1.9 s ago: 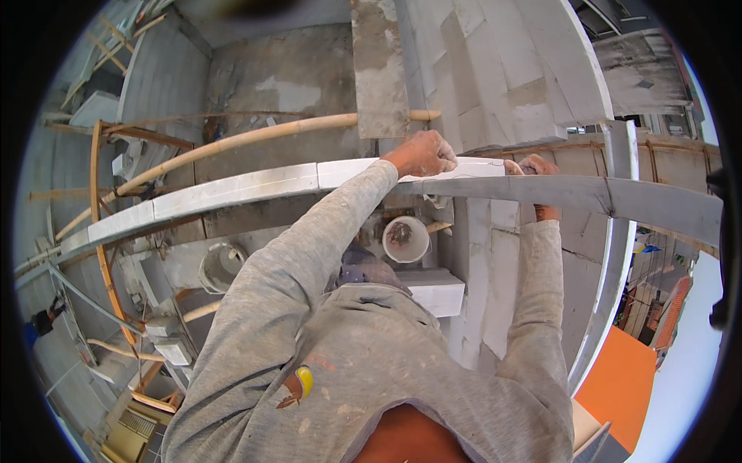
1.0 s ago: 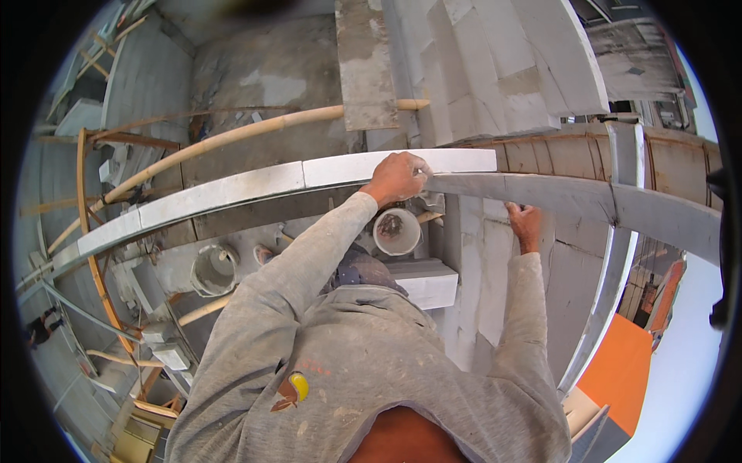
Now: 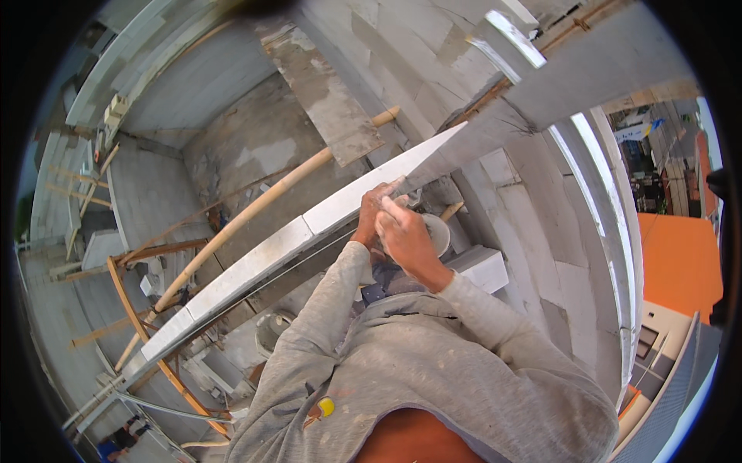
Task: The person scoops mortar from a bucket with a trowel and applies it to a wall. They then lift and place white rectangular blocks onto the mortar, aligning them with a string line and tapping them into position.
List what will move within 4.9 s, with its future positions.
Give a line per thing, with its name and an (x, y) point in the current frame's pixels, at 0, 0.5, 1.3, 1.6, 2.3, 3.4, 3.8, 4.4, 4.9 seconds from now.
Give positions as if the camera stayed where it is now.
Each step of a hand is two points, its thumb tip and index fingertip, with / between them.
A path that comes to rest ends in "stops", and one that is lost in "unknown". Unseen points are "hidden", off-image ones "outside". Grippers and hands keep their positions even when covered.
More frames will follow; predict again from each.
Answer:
thin white string line: (319, 250) (319, 247) (317, 245) (295, 257) (300, 261) (232, 253) (211, 270) (206, 272) (233, 242)
left hand: (405, 198)/(402, 179) (413, 181)/(409, 180) (417, 183)/(409, 181) (403, 184)/(411, 185) (412, 198)/(414, 183) (247, 271)/(246, 267) (228, 287)/(227, 282) (212, 284)/(217, 281) (191, 297)/(195, 294)
right hand: (383, 217)/(384, 220) (420, 216)/(409, 215) (436, 155)/(433, 155) (437, 149)/(431, 147) (433, 182)/(431, 178) (448, 123)/(447, 114) (446, 125)/(447, 122) (453, 135)/(452, 125) (274, 230)/(267, 222)

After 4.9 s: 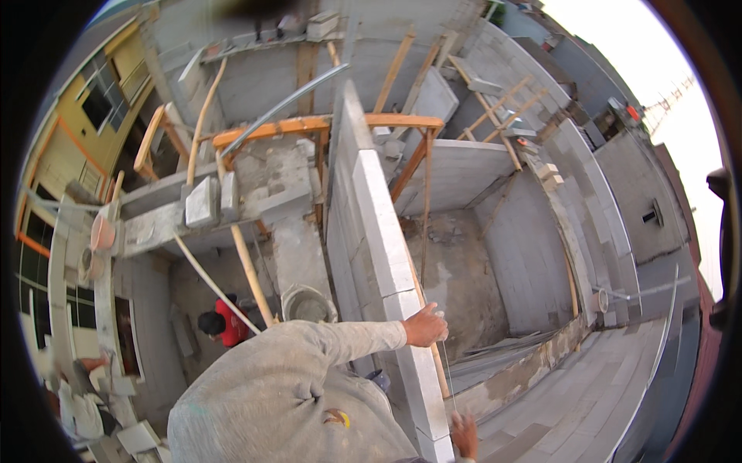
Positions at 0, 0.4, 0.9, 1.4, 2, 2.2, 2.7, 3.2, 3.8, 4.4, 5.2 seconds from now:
thin white string line: (448, 370) (426, 278) (394, 196) (369, 140) (361, 191) (358, 211) (344, 190) (343, 145) (342, 149) (344, 143) (348, 133)
left hand: (438, 335)/(436, 338) (394, 295)/(404, 276) (274, 249)/(266, 236) (278, 170)/(275, 168) (271, 136)/(269, 136) (274, 121)/(277, 119) (298, 59)/(301, 61) (320, 96)/(318, 101) (332, 101)/(329, 105) (348, 98)/(346, 101) (341, 82)/(338, 85)
right hand: (451, 422)/(456, 413) (438, 316)/(436, 318) (403, 213)/(403, 216) (372, 145)/(373, 149) (357, 135)/(357, 140) (341, 133)/(340, 137) (331, 120)/(332, 123) (336, 109)/(335, 112) (342, 108)/(342, 111) (342, 102)/(340, 106) (340, 89)/(342, 88)

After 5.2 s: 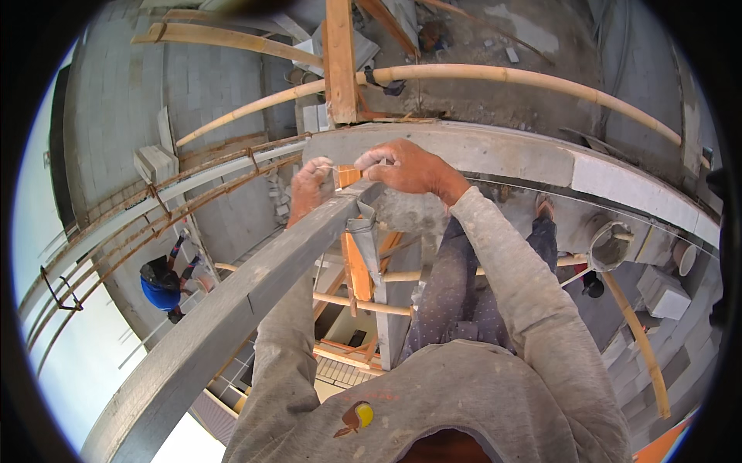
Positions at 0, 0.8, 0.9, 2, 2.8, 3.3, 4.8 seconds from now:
thin white string line: (522, 189) (532, 214) (533, 214) (506, 186) (407, 156) (421, 184) (439, 159)
left hand: (325, 163)/(333, 168) (313, 203)/(319, 208) (310, 209)/(317, 210) (361, 229)/(368, 224) (368, 172)/(378, 177) (373, 215)/(370, 200) (395, 197)/(383, 180)
right hand: (372, 178)/(360, 168) (382, 198)/(385, 189) (384, 198)/(386, 188) (440, 293)/(436, 284) (383, 166)/(377, 166) (383, 236)/(384, 218) (404, 176)/(394, 181)

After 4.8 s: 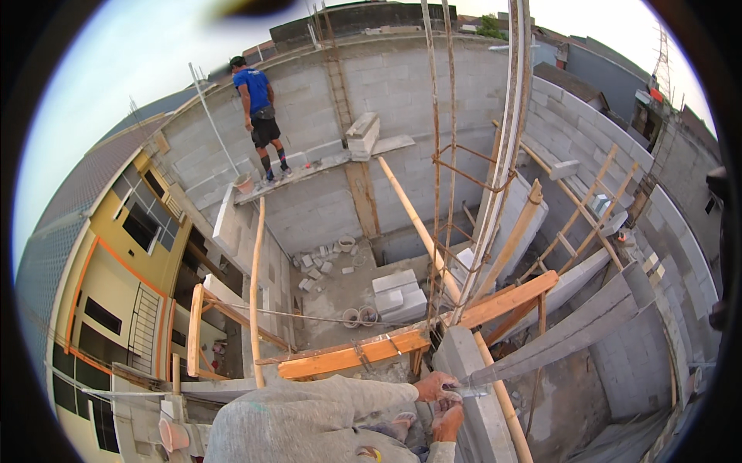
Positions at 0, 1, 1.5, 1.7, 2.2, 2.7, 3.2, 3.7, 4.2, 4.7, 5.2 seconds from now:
left hand: (458, 399)/(457, 387) (444, 391)/(445, 361) (458, 430)/(465, 414) outside outside unknown
right hand: (458, 397)/(452, 392) (439, 443)/(435, 440) outside outside outside outside unknown

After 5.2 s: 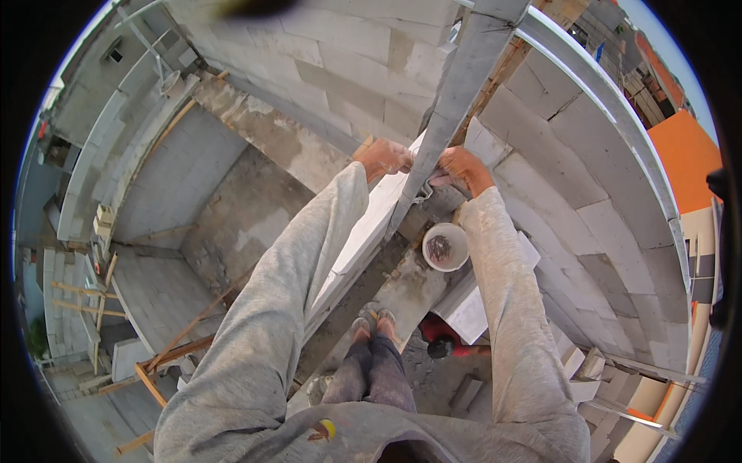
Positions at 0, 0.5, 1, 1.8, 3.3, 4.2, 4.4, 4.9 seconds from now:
mortar bucket with handle: (319, 388) (319, 388) (319, 388) (319, 388) (319, 388) (328, 391) (334, 406) (326, 453)
wooden-handled trowel: (330, 388) (330, 388) (330, 388) (330, 388) (330, 388) (328, 386) (327, 396) (307, 449)
left hand: (414, 161)/(414, 163) (414, 164)/(418, 163) (380, 281)/(377, 277) (373, 377)/(373, 381) (370, 384)/(377, 380) (336, 392)/(344, 394) (344, 407)/(345, 411) (332, 459)/outside
right hand: (426, 160)/(423, 162) (431, 155)/(426, 162) (425, 307)/(422, 311) (477, 302)/(480, 302) (325, 374)/(325, 371) (332, 370)/(324, 368) (330, 379)/(323, 376) (301, 423)/(297, 428)

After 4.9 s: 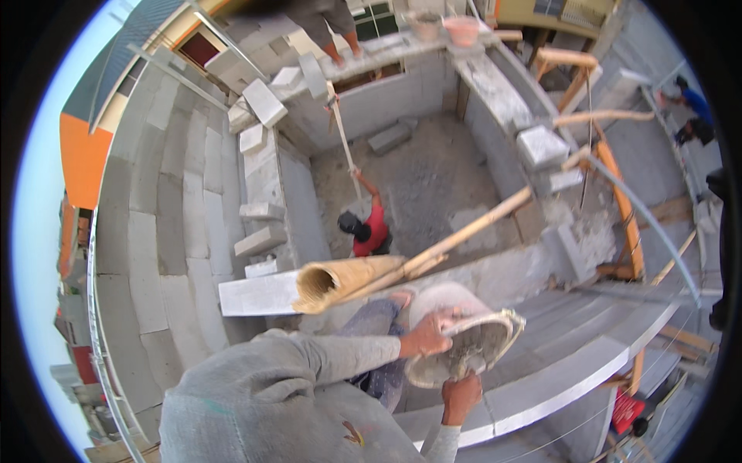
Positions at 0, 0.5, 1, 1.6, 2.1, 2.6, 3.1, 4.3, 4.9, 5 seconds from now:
mortar bucket with handle: (461, 336) (472, 336) (481, 330) (485, 357) (511, 387) (546, 362) (589, 284) (572, 184) (595, 197) (602, 197)
wooden-handled trowel: (467, 366) (498, 365) (456, 395) (486, 391) (486, 399) (539, 407) (618, 329) (672, 315) (664, 324) (664, 326)
left hand: (448, 346)/(466, 327) (462, 344)/(483, 332) (477, 351)/(495, 336) (464, 358)/(476, 341) (484, 366)/(513, 346) (530, 337)/(557, 311) (574, 258)/(580, 235) (553, 165)/(546, 161) (581, 177)/(576, 168) (590, 177)/(586, 166)
right hand: (453, 381)/(468, 372) (483, 385)/(503, 366) (461, 400)/(461, 392) (462, 407)/(482, 390) (447, 426)/(465, 411) (494, 433)/(502, 415) (580, 371)/(579, 357) (663, 315)/(667, 322) (650, 322)/(658, 328) (648, 326)/(657, 331)

